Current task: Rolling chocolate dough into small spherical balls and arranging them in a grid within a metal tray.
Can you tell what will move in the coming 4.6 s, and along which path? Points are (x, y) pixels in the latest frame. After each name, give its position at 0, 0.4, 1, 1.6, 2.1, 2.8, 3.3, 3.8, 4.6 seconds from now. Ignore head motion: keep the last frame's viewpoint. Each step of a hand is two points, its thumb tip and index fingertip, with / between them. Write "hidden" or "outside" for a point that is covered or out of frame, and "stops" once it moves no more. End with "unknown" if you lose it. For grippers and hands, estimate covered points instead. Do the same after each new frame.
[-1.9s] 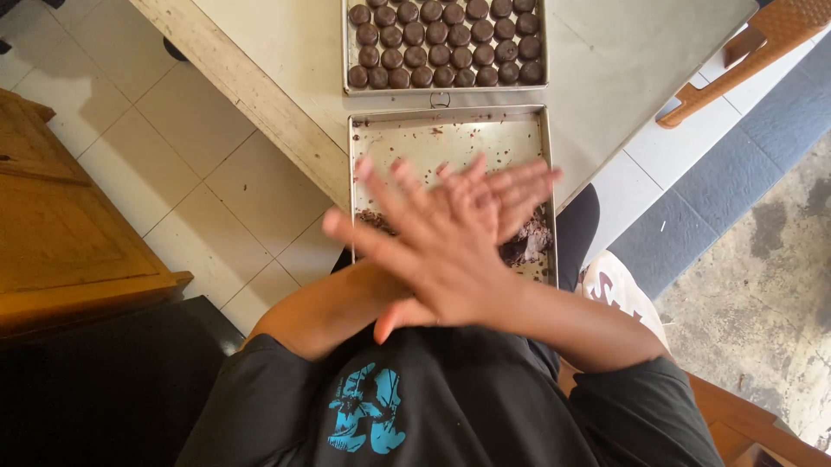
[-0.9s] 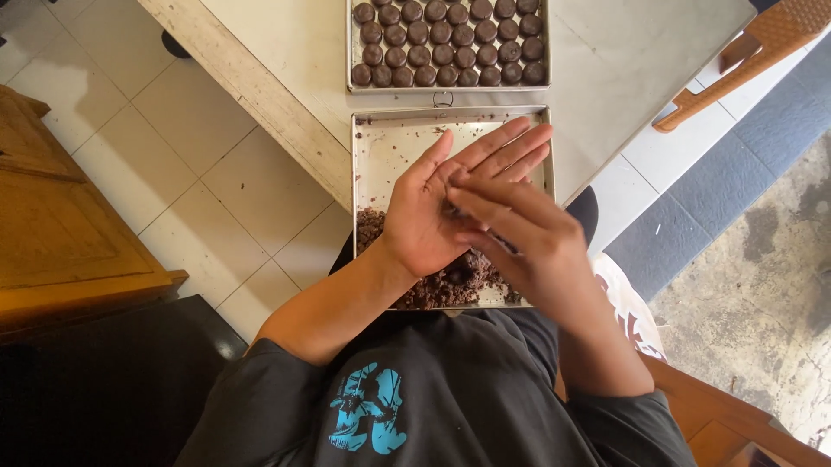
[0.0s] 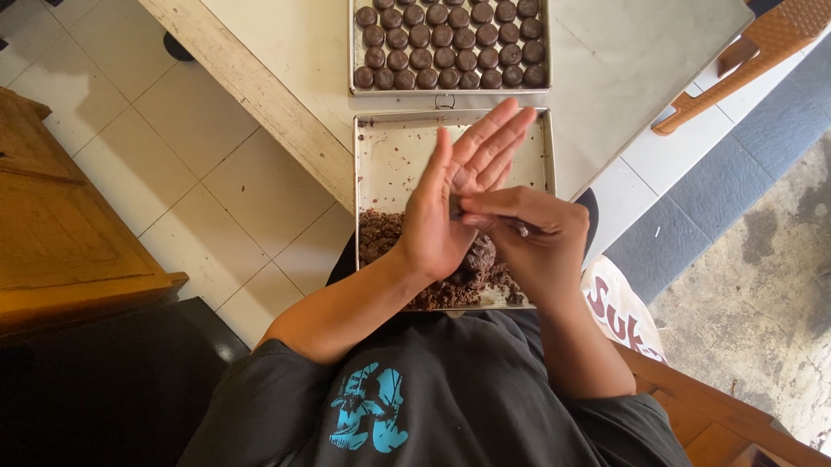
left hand: (440, 130)/(515, 101) (449, 132)/(490, 95) (448, 178)/(548, 159) (463, 141)/(553, 155) (490, 186)/(535, 184) (481, 168)/(490, 177) (488, 183)/(545, 172) (457, 149)/(502, 147) (448, 122)/(521, 110)
right hand: (466, 210)/(467, 204) (460, 265)/(460, 196) (423, 248)/(410, 168) (392, 299)/(368, 225) (450, 232)/(449, 107) (439, 250)/(441, 125) (392, 339)/(365, 210) (513, 294)/(471, 183) (525, 272)/(480, 190)

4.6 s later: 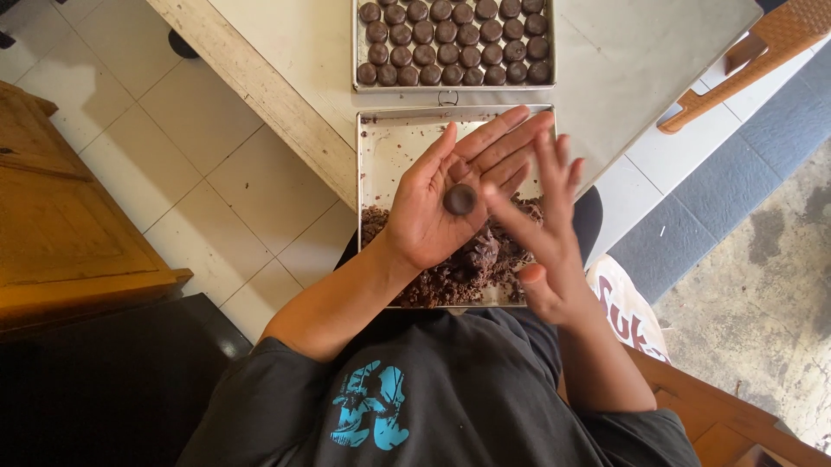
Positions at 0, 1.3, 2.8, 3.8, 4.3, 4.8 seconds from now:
small chocolate dough ball: (460, 200) (472, 205) (474, 189) outside outside outside
left hand: (453, 122)/(526, 109) (451, 130)/(523, 110) (458, 127)/(527, 104) (406, 143)/(442, 119) (433, 157)/(449, 149) (435, 165)/(451, 158)
right hand: (529, 273)/(485, 190) (470, 217)/(466, 176) (470, 290)/(455, 207) (509, 36)/(509, 18) outside unknown

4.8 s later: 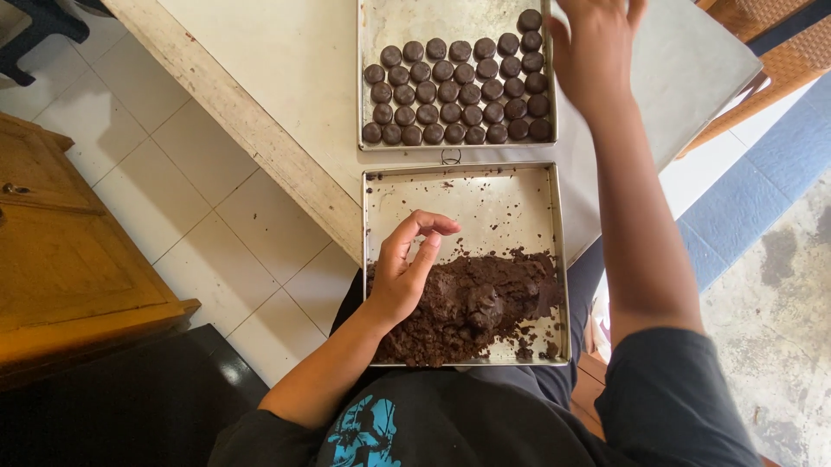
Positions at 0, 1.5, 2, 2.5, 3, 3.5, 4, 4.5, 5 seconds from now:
small chocolate dough ball: hidden (485, 277) (535, 253) (510, 252) (500, 282) (496, 271) (510, 279) (541, 260) hidden
left hand: (438, 233)/(454, 225) (484, 285)/(493, 257) (493, 306)/(496, 284) (503, 294)/(487, 247) (492, 280)/(499, 263) (493, 283)/(501, 255) (494, 279)/(500, 268) (515, 322)/(504, 322) (482, 227)/(538, 203)

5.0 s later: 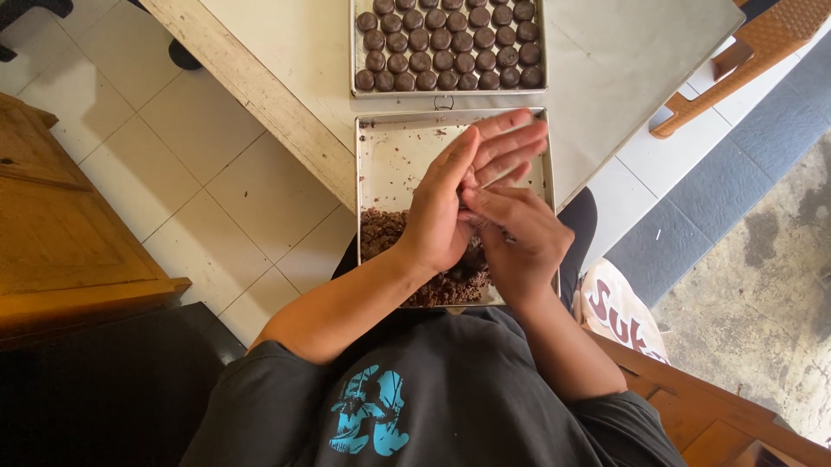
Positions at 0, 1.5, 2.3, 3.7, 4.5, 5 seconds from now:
small chocolate dough ball: hidden (468, 208) (456, 205) (497, 167) hidden hidden
left hand: (472, 133)/(527, 117) (466, 132)/(529, 124) (449, 125)/(510, 106) (435, 118)/(487, 83) (416, 221)/(501, 143) (452, 155)/(520, 149)
right hand: (461, 207)/(465, 196) (452, 236)/(418, 140) (464, 212)/(458, 198) (501, 166)/(491, 164) (374, 306)/(348, 194) (427, 226)/(395, 112)

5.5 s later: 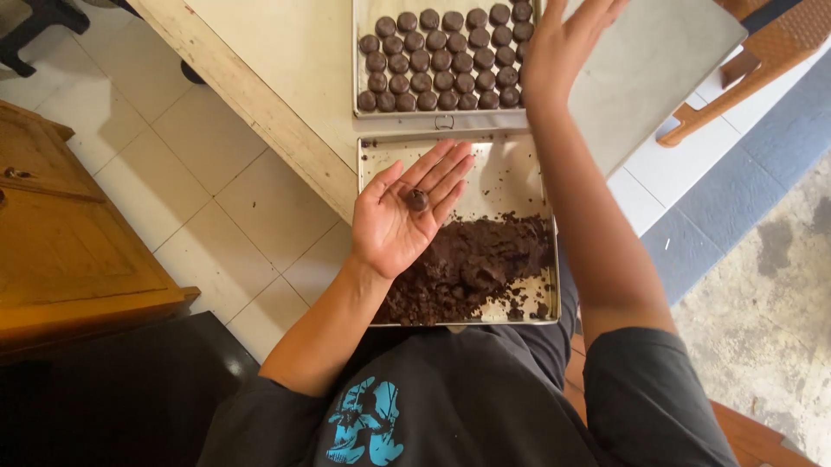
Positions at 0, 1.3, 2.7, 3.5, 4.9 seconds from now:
small chocolate dough ball: (415, 200) (457, 216) hidden hidden (451, 225)
left hand: (403, 164)/(452, 145) (466, 160)/(520, 139) (445, 160)/(513, 140) (443, 159)/(511, 152) (449, 162)/(500, 138)

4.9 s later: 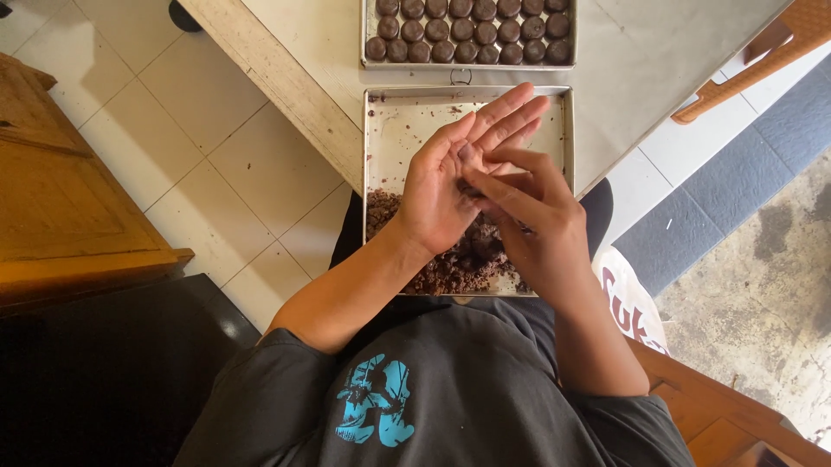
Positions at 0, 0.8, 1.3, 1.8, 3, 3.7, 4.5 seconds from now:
left hand: (473, 115)/(530, 91) (448, 108)/(527, 92) (459, 109)/(533, 93) (481, 122)/(556, 117) (491, 132)/(562, 141) (469, 116)/(543, 116) (457, 110)/(534, 104)
right hand: (480, 198)/(470, 173) (464, 220)/(463, 174) (478, 227)/(471, 199) (458, 254)/(444, 220) (448, 252)/(445, 228) (459, 252)/(449, 213) (482, 265)/(468, 189)

